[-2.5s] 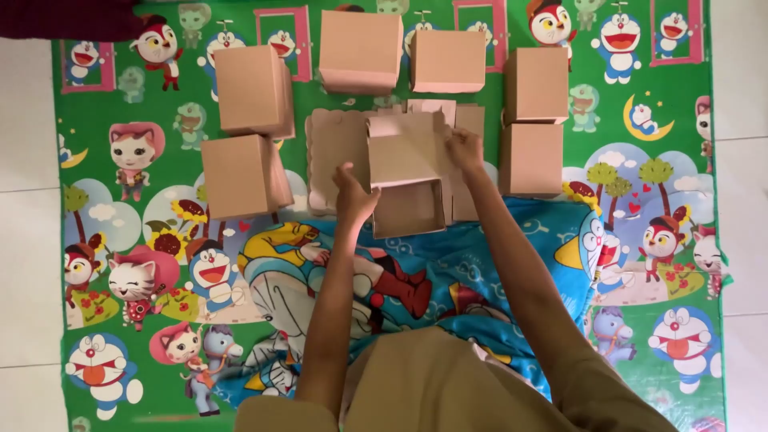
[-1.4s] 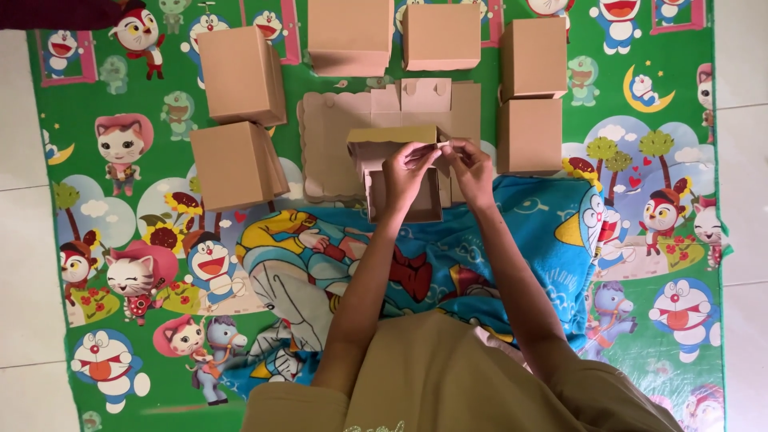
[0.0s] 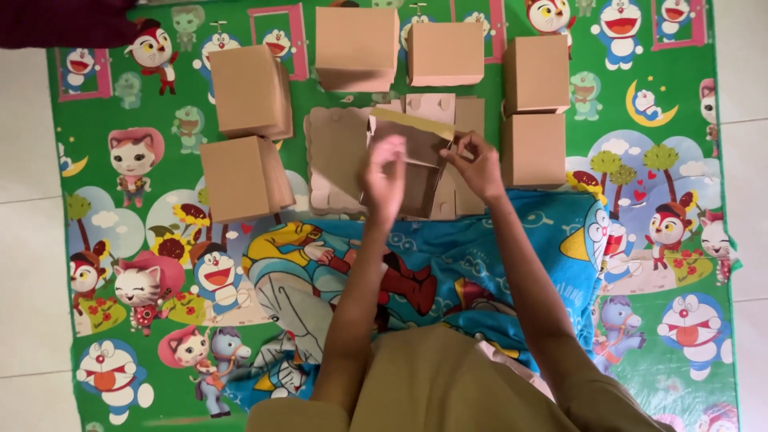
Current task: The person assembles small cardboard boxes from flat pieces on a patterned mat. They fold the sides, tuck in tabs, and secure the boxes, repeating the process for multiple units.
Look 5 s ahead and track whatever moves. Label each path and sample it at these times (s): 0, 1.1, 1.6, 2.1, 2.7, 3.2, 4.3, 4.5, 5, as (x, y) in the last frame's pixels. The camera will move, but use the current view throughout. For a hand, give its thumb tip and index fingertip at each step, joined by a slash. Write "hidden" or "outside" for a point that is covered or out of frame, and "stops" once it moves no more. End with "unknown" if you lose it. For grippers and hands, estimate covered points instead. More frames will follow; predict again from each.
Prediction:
small brown cardboard box: (412, 162) (411, 152) (417, 156) (432, 163) (438, 163) stops
left hand: (401, 147)/(401, 139) (376, 192)/(367, 181) (387, 200)/(387, 200) (398, 199)/(390, 204) (406, 201)/(399, 203) (402, 203)/(399, 204) (406, 202)/(403, 202) (405, 205)/(404, 207) (407, 209)/(403, 205)
right hand: (445, 154)/(462, 154) (407, 177)/(420, 172) (407, 200)/(406, 198) (408, 211)/(410, 213) (415, 214)/(413, 215) (414, 209)/(408, 209) (414, 214)/(415, 218) (414, 212)/(411, 213) (414, 210)/(417, 204)

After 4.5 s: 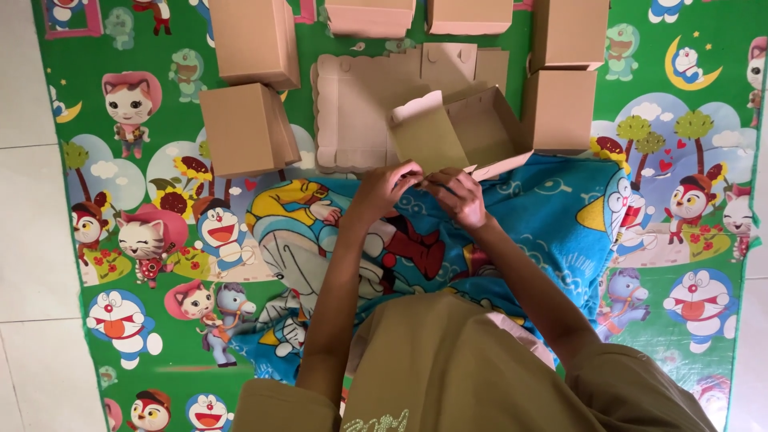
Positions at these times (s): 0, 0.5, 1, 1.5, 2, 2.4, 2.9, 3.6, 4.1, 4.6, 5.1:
small brown cardboard box: (461, 136) (460, 128) (442, 119) (425, 126) (423, 121) (423, 122) (421, 137) (421, 147) (419, 148) outside outside
left hand: (418, 176)/(417, 177) (419, 179)/(415, 173) (399, 140)/(379, 119) (394, 108)/(393, 85) (393, 92)/(379, 71) (389, 108)/(376, 70) (372, 127)/(380, 102) (393, 146)/(372, 150) (393, 158)/(384, 160) (400, 161)/(360, 134) (377, 150)/(333, 136)
right hand: (427, 184)/(424, 185) (427, 180)/(430, 174) (400, 151)/(398, 144) (453, 108)/(469, 109) (466, 101)/(476, 97) (462, 118)/(473, 114) (459, 131)/(467, 128) (472, 143)/(474, 136) (455, 162)/(458, 153) (552, 25)/(559, 12) outside

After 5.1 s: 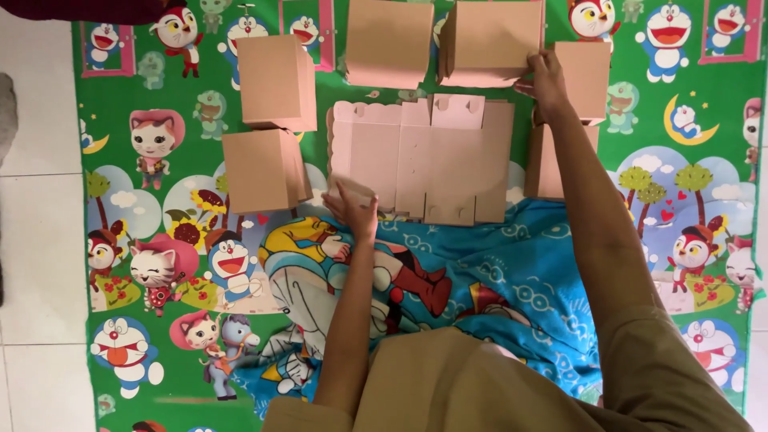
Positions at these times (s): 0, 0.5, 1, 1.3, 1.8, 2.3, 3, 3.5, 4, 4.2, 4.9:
small brown cardboard box: (496, 36) (493, 38) (490, 55) stops
flat die-cut cardboard box blank: (420, 160) (420, 160) (431, 174) (430, 174) (431, 197) (427, 181) (426, 189) (416, 180) (417, 183) (424, 186) (396, 185)
left hand: (380, 194)/(337, 180) (376, 193)/(324, 187) (346, 189)/(334, 187) (337, 186)/(332, 189) (334, 196)/(327, 193) (339, 187)/(330, 184) (335, 196)/(322, 181) (452, 226)/(450, 191) (454, 229)/(445, 195) (452, 228)/(442, 193) (395, 200)/(394, 172)
right hand: (531, 56)/(528, 56) (529, 61)/(530, 60) (477, 198)/(503, 186) (489, 184)/(500, 189) (509, 188)/(516, 189) (477, 186)/(483, 183) (498, 191)/(498, 180) (454, 201)/(454, 172) (453, 205)/(461, 175) (462, 200)/(480, 186) (395, 218)/(402, 180)

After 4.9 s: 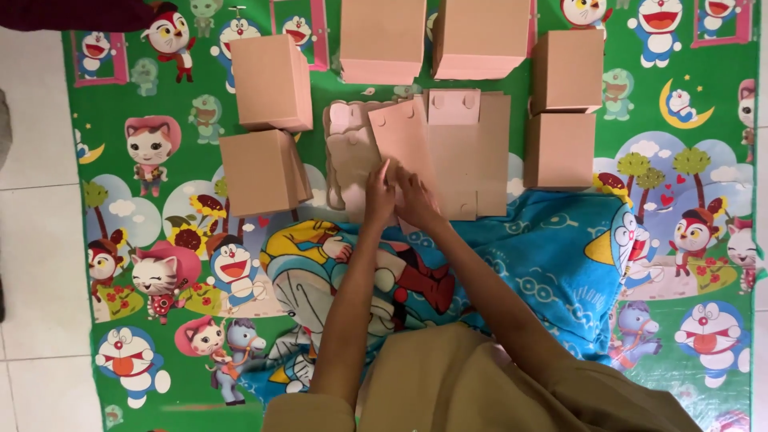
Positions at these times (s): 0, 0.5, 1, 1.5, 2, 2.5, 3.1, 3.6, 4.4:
flat die-cut cardboard box blank: (391, 158) (390, 154) (385, 159) (386, 157) (391, 164) (418, 158) (424, 159) (427, 155) (427, 153)
left hand: (392, 186)/(390, 158) (395, 196)/(383, 159) (390, 195)/(367, 157) (388, 195)/(371, 158) (371, 203)/(363, 179) (375, 198)/(362, 146) (382, 195)/(362, 176) (378, 191)/(358, 179) (365, 166)/(371, 134)
right hand: (393, 204)/(398, 166) (400, 175)/(388, 158) (418, 191)/(413, 167) (420, 168)/(420, 151) (391, 203)/(410, 163) (465, 183)/(486, 150) (470, 186)/(483, 166) (481, 183)/(484, 176) (475, 181)/(477, 172)

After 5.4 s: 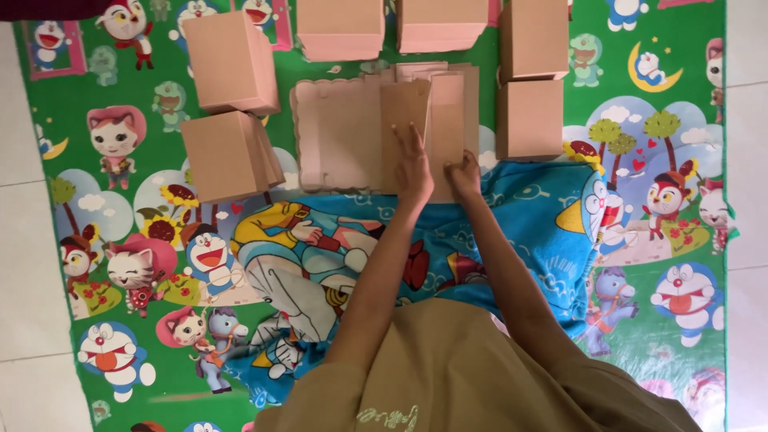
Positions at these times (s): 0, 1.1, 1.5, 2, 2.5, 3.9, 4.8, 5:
flat die-cut cardboard box blank: (422, 136) (422, 144) (420, 143) (392, 134) (386, 131) (391, 119) (391, 135) (391, 132)
left hand: (409, 162)/(406, 136) (403, 179)/(393, 152) (412, 206)/(384, 172) (365, 173)/(360, 173) (381, 185)/(368, 184) (415, 148)/(382, 124) (415, 198)/(410, 165) (420, 204)/(405, 168)
right hand: (443, 165)/(454, 152) (443, 175)/(430, 152) (450, 174)/(453, 146) (412, 176)/(436, 140) (472, 182)/(454, 164) (428, 159)/(445, 158) (433, 170)/(448, 165) (430, 172)/(447, 166)

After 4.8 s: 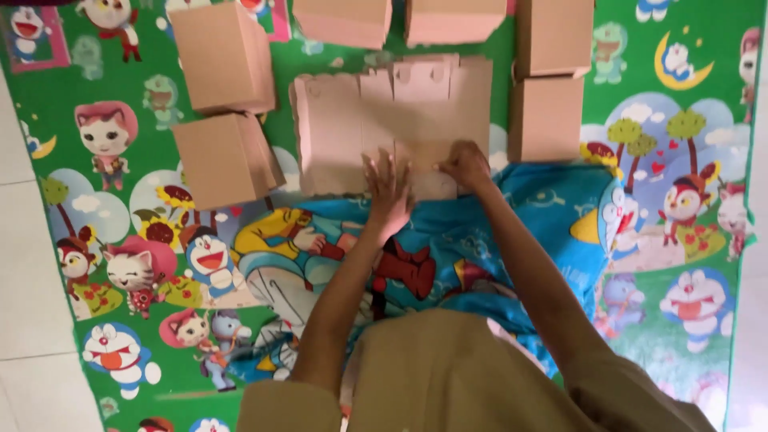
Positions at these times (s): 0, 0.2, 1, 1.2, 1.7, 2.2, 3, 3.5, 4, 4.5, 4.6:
left hand: (419, 192)/(414, 159) (423, 199)/(409, 162) (413, 103)/(399, 77) (419, 97)/(415, 45) (430, 110)/(421, 94) (436, 104)/(425, 85) (416, 106)/(420, 85) (392, 93)/(377, 52) (381, 102)/(378, 73) (403, 134)/(397, 91) (400, 136)/(402, 88)
right hand: (438, 164)/(453, 158) (434, 165)/(452, 159) (455, 112)/(468, 93) (461, 113)/(462, 49) (456, 108)/(462, 80) (452, 119)/(445, 77) (459, 126)/(452, 80) (460, 132)/(439, 77) (457, 128)/(440, 80) (455, 128)/(421, 86) (455, 125)/(416, 83)

